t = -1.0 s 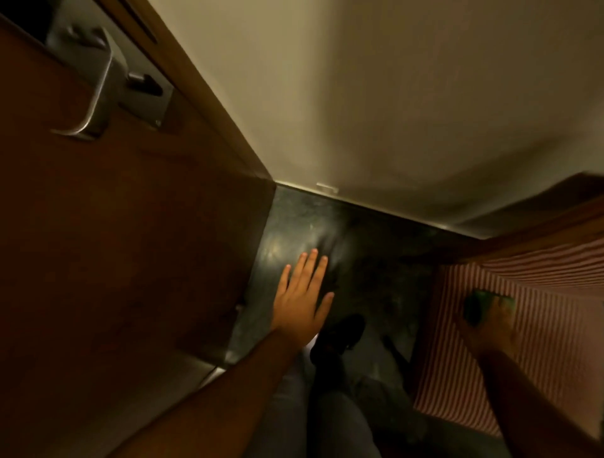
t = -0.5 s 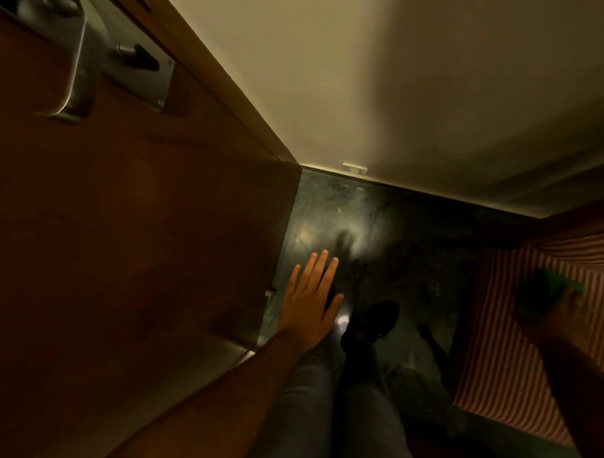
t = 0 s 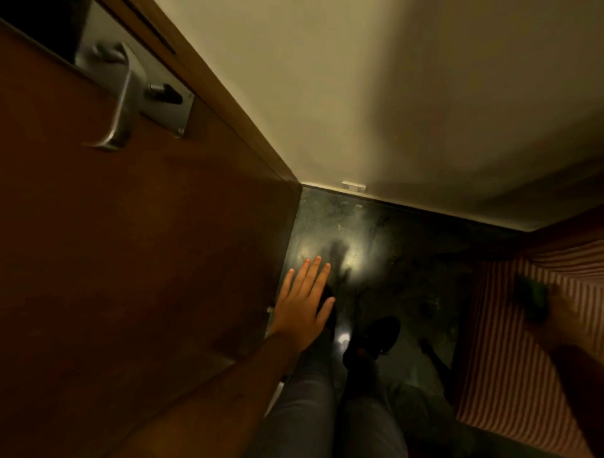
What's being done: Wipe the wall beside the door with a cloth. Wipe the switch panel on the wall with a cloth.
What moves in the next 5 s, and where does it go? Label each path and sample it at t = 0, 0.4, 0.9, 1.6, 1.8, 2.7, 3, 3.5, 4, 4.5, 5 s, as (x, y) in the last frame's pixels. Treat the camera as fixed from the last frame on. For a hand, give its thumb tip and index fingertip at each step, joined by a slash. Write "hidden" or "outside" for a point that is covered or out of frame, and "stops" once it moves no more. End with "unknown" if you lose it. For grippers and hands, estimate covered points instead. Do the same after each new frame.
green cloth: (533, 297) (554, 269) outside hidden hidden hidden hidden hidden hidden hidden hidden
left hand: (329, 297)/(325, 264) (339, 267)/(332, 228) (363, 64)/outside unknown
right hand: (521, 314)/(538, 293) (558, 272)/(551, 247) outside unknown

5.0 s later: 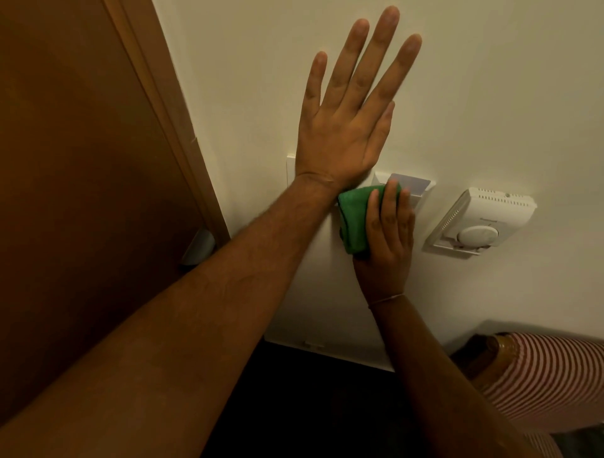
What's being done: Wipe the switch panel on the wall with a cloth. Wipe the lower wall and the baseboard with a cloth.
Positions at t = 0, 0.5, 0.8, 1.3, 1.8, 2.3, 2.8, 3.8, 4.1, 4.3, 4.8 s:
green cloth: (365, 217) (375, 209) (360, 233) (399, 223) (390, 214) (366, 220) (389, 216) (406, 353) (437, 446) outside (458, 437)
left hand: (371, 98)/(384, 39) (370, 97)/(383, 41) (370, 97)/(384, 41) (369, 95)/(390, 28) (376, 97)/(393, 38) (373, 98)/(392, 38) (377, 96)/(395, 39) (353, 350)/(354, 312) (363, 412)/(358, 374) (373, 440)/(365, 401) outside/(363, 428)
right hand: (360, 220)/(387, 191) (367, 207)/(406, 179) (356, 235)/(376, 207) (399, 222)/(432, 199) (368, 216)/(413, 192) (356, 222)/(368, 192) (379, 223)/(400, 191) (404, 369)/(408, 336) outside/(436, 429) outside/(457, 441) outside/(463, 426)

